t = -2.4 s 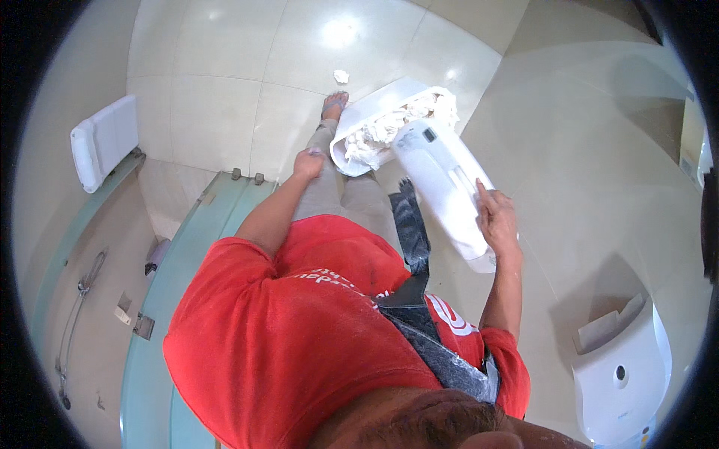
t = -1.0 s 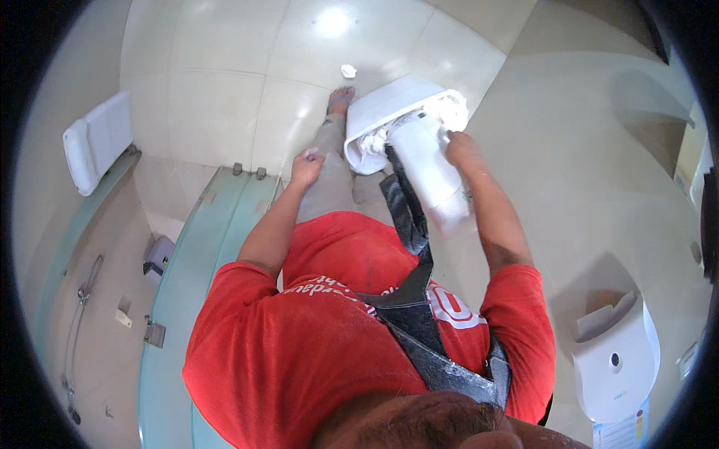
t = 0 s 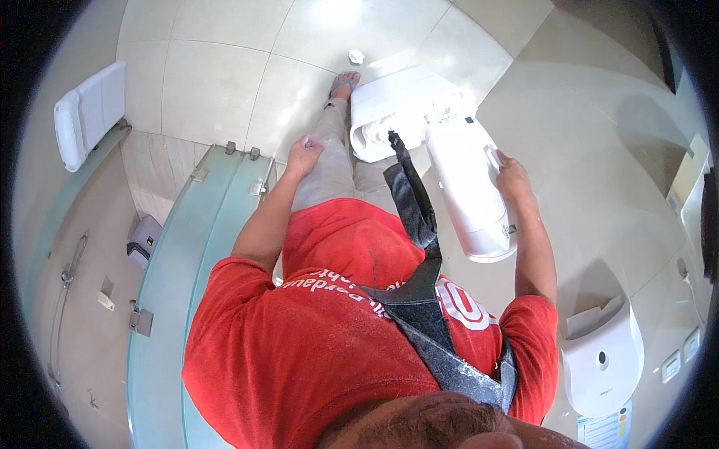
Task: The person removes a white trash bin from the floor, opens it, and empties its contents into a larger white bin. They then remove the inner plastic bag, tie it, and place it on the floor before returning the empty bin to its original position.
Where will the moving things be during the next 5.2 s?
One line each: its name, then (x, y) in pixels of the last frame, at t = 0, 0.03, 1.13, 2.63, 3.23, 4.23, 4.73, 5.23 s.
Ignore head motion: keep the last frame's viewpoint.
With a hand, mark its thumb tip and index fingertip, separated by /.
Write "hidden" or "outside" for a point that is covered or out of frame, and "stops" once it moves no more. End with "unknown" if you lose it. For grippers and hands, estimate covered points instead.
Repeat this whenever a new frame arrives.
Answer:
white bin lid: (470, 189) (470, 188) (475, 211) (436, 204) (448, 199) (448, 190) (437, 162) (452, 195)
crumpled white tissue: (356, 56) (356, 56) (356, 56) (410, 96) hidden hidden hidden hidden
left hand: (321, 145)/(316, 137) (321, 145)/(316, 137) (327, 101)/(324, 97) (401, 97)/(406, 89) (305, 133)/(304, 119) (317, 140)/(310, 125) (307, 152)/(298, 140) (359, 149)/(353, 142)
right hand: (501, 173)/(497, 152) (503, 174)/(499, 153) (505, 221)/(508, 195) (462, 212)/(466, 200) (476, 208)/(479, 191) (473, 186)/(472, 164) (461, 145)/(456, 133) (481, 197)/(482, 178)

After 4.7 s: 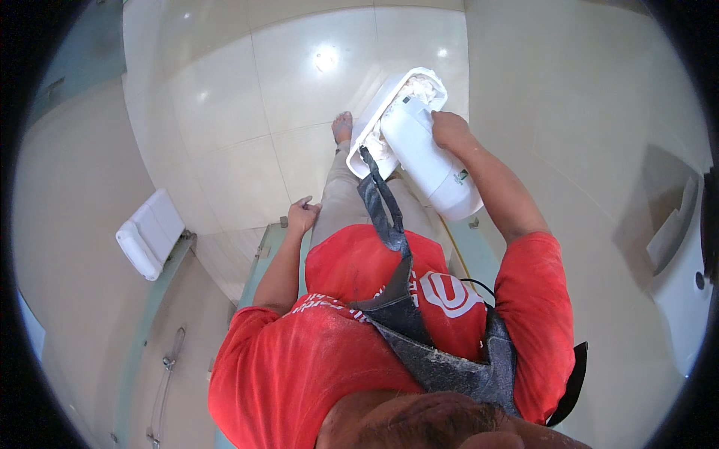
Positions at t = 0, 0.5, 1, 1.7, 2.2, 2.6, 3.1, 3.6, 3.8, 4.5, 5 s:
white bin lid: (431, 157) (461, 181) (473, 196) (479, 194) (491, 190) (508, 180) (516, 171) (513, 177) (514, 178) (484, 167) (469, 162)
white oblong trash bin: (392, 118) (392, 118) (392, 118) (392, 118) (392, 118) (392, 118) (392, 118) (392, 118) (392, 118) (411, 127) (409, 122)
white plastic bag of used tissues: (397, 116) (397, 116) (397, 116) (397, 116) (397, 116) (397, 116) (397, 116) (397, 116) (397, 116) (414, 129) (416, 119)
left hand: (319, 207)/(310, 200) (369, 182)/(363, 178) (372, 187)/(371, 188) (369, 197)/(365, 191) (358, 186)/(362, 193) (375, 181)/(382, 179) (377, 178)/(382, 177) (376, 179)/(379, 176) (373, 178)/(375, 173) (358, 179)/(357, 170) (331, 158)/(329, 152)
right hand: (442, 126)/(434, 117) (492, 168)/(483, 146) (503, 187)/(502, 170) (507, 187)/(506, 172) (518, 186)/(514, 164) (530, 174)/(526, 153) (535, 169)/(533, 147) (534, 177)/(532, 156) (533, 177)/(532, 157) (507, 170)/(516, 160) (487, 171)/(496, 165)

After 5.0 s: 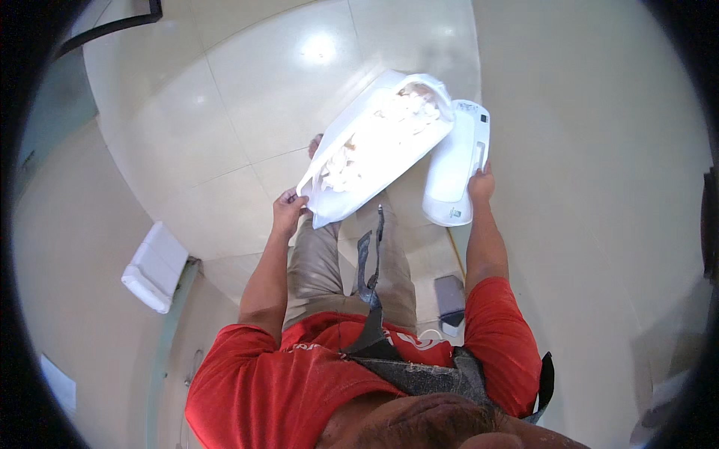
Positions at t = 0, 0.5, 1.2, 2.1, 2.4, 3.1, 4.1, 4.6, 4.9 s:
white bin lid: (457, 164) (440, 155) (434, 148) (432, 168) stops
white oblong trash bin: (375, 145) (363, 120) (357, 109) (369, 119) (374, 116) (370, 114) stops
white plastic bag of used tissues: (379, 145) (371, 122) (366, 110) (365, 126) (365, 124) (365, 123) (373, 120) stops
left hand: (305, 197)/(304, 190) (255, 152)/(256, 149) (252, 163)/(261, 154) (281, 166)/(284, 148) (287, 161)/(282, 155) (282, 159)/(276, 151) (364, 171)/(359, 161) (292, 168)/(293, 164) (279, 163)/(282, 163)
right hand: (479, 170)/(489, 160) (457, 164)/(467, 156) (439, 167)/(447, 164) (363, 175)/(361, 157) (357, 167)/(359, 154) (339, 161)/(344, 154) (386, 155)/(380, 148) (460, 79)/(449, 82) (470, 78)/(463, 78)

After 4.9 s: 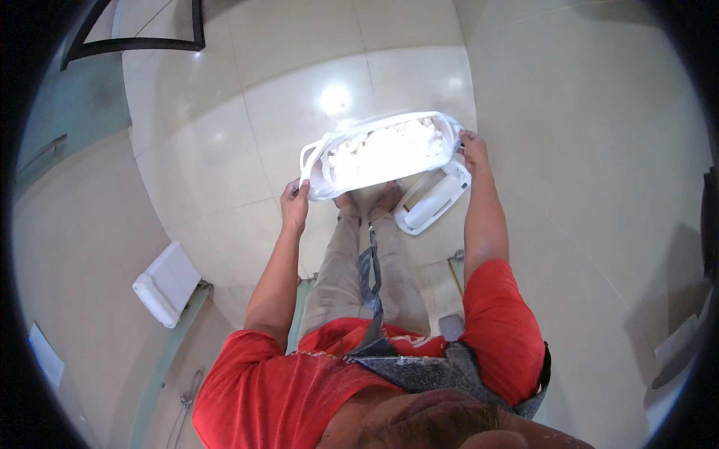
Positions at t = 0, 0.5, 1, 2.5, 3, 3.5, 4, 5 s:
left hand: (306, 180)/(308, 182) (316, 178)/(317, 181) (359, 180)/(365, 171) (389, 167)/(393, 159) (393, 181)/(394, 174) (407, 188)/(410, 181) (407, 187)/(405, 185) (392, 169)/(395, 161)
right hand: (460, 130)/(455, 131) (430, 143)/(435, 142) (394, 179)/(400, 161) (410, 177)/(400, 176) (409, 167)/(407, 163) (411, 179)/(412, 180) (421, 176)/(421, 173) (424, 157)/(426, 155)

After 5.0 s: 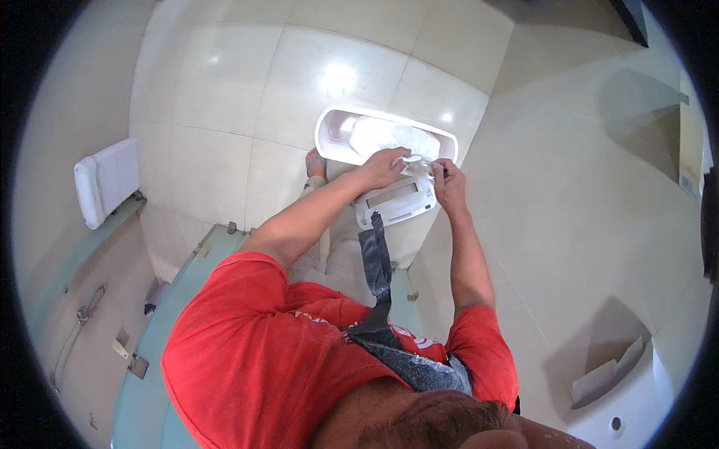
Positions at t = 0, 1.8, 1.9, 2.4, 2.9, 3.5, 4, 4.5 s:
white plastic bag of used tissues: (393, 141) (386, 142) (386, 142) (390, 139) (390, 140) (387, 139) (385, 139) (413, 138)
left hand: (402, 163)/(407, 158) (397, 161)/(401, 122) (398, 161)/(403, 123) (393, 160)/(404, 132) (409, 169)/(404, 163) (399, 167)/(392, 169) (375, 160)/(368, 158) (417, 153)/(407, 153)
right hand: (434, 167)/(434, 167) (406, 155)/(414, 147) (407, 155)/(414, 147) (410, 166)/(406, 166) (416, 165)/(412, 165) (413, 153)/(411, 150) (429, 146)/(426, 142) (447, 128)/(446, 122)

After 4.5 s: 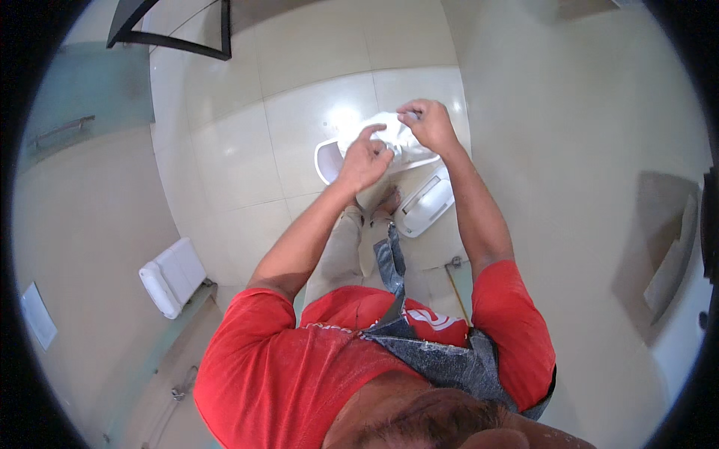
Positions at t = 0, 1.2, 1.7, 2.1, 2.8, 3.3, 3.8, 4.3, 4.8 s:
white plastic bag of used tissues: (388, 140) (361, 79) (336, 35) (314, 57) (331, 34) (327, 54) stops
left hand: (388, 153)/(383, 157) (338, 27)/(338, 34) (301, 19)/(296, 25) (295, 16)/(293, 19) (285, 37)/(283, 40) (278, 185)/(270, 177) (336, 256)/(333, 247) (314, 224)/(316, 210) (315, 174)/(311, 156)
right hand: (402, 118)/(400, 113) (387, 253)/(392, 251) (371, 280)/(375, 280) (359, 283)/(362, 283) (364, 285)/(366, 286) (388, 266)/(389, 266) (371, 272)/(371, 271) (310, 281)/(305, 278) (247, 261)/(243, 258)

